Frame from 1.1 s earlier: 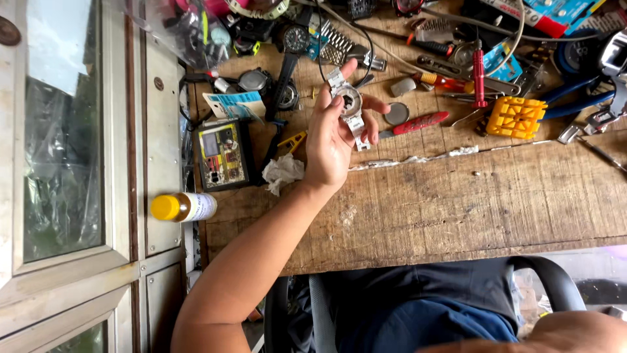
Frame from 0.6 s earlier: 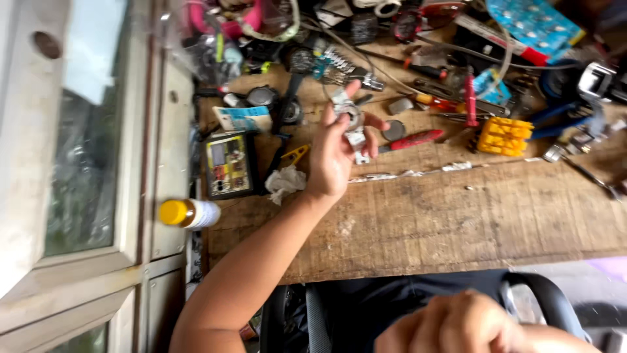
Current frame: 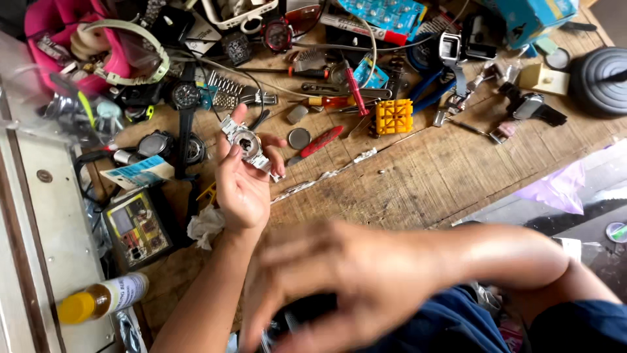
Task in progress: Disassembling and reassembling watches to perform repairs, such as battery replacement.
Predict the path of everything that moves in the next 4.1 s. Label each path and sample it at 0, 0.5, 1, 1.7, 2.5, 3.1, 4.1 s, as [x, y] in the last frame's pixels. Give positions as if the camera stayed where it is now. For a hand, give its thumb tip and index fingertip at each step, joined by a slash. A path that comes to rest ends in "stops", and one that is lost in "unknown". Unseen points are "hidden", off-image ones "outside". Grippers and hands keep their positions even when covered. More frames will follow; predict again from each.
silver metal-band wristwatch: [246, 144] [237, 144] [238, 142] [246, 139] [263, 138] [267, 136] [273, 142]
round metal watch case back: [299, 138] [299, 138] [301, 130] [303, 117] [286, 139] [283, 142] [288, 151]
left hand: [237, 149]/[242, 106] [227, 154]/[228, 109] [234, 156]/[227, 105] [251, 160]/[229, 101] [265, 156]/[249, 98] [266, 147]/[250, 96] [267, 152]/[261, 100]
right hand: outside/[250, 337] [296, 145]/[285, 134] [289, 153]/[290, 131] [306, 125]/[292, 96] [289, 138]/[283, 128] [286, 135]/[282, 126] [295, 147]/[285, 138]

